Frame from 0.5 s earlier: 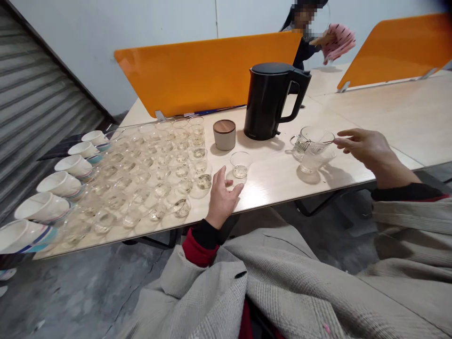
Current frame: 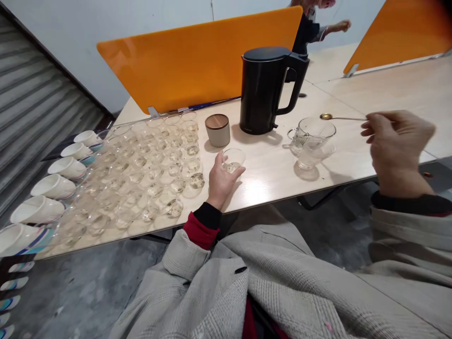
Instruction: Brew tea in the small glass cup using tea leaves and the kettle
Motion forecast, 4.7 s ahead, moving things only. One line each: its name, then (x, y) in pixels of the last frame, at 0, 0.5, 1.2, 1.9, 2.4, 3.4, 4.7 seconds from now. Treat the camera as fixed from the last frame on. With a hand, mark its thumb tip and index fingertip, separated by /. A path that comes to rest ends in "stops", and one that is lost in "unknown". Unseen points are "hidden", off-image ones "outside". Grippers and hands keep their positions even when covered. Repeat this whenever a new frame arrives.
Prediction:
long-handled gold teaspoon: (346, 118) (249, 153) (240, 164) (238, 162) (237, 169) (248, 155) (334, 134)
left hand: (243, 168)/(225, 150) (243, 173)/(229, 159) (243, 174)/(229, 163) stops
right hand: (365, 121)/(360, 118) (264, 151)/(258, 155) (246, 160)/(246, 165) (248, 164)/(245, 171) (246, 169)/(245, 176) (266, 153)/(254, 156) unknown

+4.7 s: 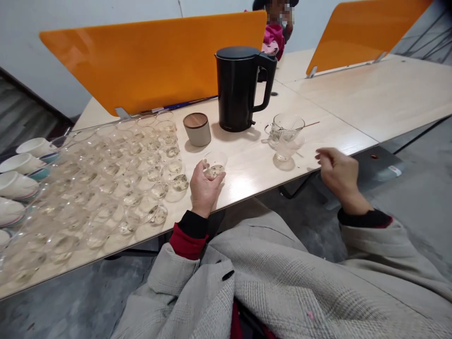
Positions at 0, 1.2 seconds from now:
left hand: (222, 173)/(210, 162) (227, 185)/(206, 167)

